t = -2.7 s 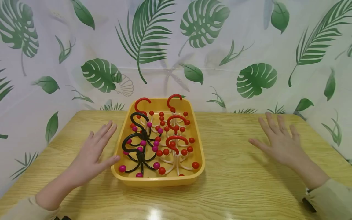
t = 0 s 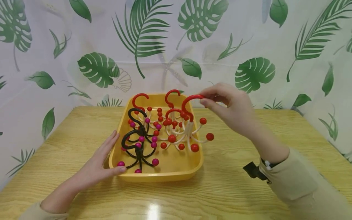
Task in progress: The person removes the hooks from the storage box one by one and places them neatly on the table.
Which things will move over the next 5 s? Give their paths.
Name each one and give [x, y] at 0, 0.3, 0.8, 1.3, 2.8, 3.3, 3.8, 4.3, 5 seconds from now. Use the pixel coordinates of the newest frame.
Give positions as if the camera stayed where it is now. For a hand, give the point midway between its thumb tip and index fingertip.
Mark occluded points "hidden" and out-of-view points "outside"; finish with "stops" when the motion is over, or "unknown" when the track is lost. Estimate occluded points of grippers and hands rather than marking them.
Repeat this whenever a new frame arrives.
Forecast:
red and cream multi-prong hook: [189, 125] [212, 108] [215, 104] [210, 111] stops
black hook with pink balls: [139, 153] [139, 153] [139, 153] [139, 153] [139, 153] [138, 151] [138, 144] [166, 127] [233, 108]
right hand: [204, 101] [223, 85] [224, 87] [218, 94] [149, 125] [143, 131] [146, 123] [177, 100] [243, 83]

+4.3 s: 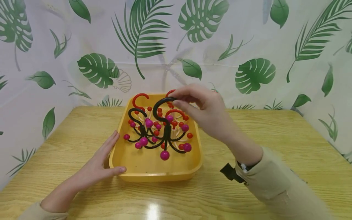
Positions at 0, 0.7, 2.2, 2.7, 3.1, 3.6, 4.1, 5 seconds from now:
black hook with pink balls: [167, 130] [234, 110] [237, 113] stops
red and cream multi-prong hook: [174, 131] [174, 131] [174, 131] [174, 131] [174, 131] [174, 131] [174, 132] [179, 124]
right hand: [178, 103] [243, 85] [245, 95] [245, 96] [232, 93] [189, 110] [184, 113] [193, 104]

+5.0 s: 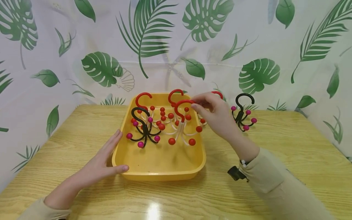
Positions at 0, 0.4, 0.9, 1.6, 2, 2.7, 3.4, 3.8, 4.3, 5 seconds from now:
red and cream multi-prong hook: [181, 124] [203, 119] [224, 123] [220, 128] [218, 129] stops
right hand: [196, 104] [218, 98] [234, 101] [229, 108] [227, 110] [226, 111] [227, 111] [221, 108] [193, 104] [161, 93]

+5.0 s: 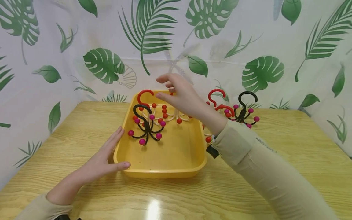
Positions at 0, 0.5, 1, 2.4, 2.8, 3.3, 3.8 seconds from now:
black hook with pink balls: [147, 125] [147, 125] [147, 126] [189, 125] [232, 125] [253, 126] [253, 123]
right hand: [163, 91] [151, 101] [151, 111] [196, 101] [237, 98] [259, 101] [259, 102]

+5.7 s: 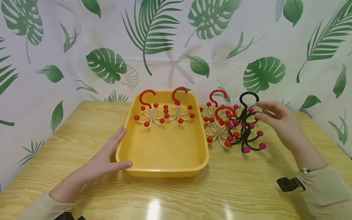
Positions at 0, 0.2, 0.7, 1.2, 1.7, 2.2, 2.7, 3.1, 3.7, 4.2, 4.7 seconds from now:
red and cream multi-prong hook: [151, 111] [151, 111] [151, 111] [151, 111] [151, 111] [151, 111] [151, 111] [151, 111] [151, 112] [149, 114] [160, 117]
right hand: [255, 109] [254, 101] [230, 90] [194, 87] [179, 81] [165, 82] [155, 90] [153, 93] [156, 97] [155, 96] [166, 94]

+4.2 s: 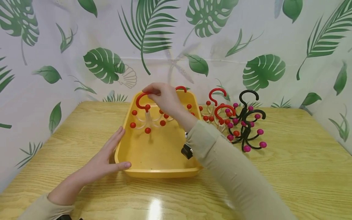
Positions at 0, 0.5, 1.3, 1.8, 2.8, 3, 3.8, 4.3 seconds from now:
red and cream multi-prong hook: [147, 114] [158, 117] [213, 134] [232, 140] [225, 149] stops
right hand: [153, 95] [164, 93] [225, 108] [242, 115] [232, 126] [231, 127] stops

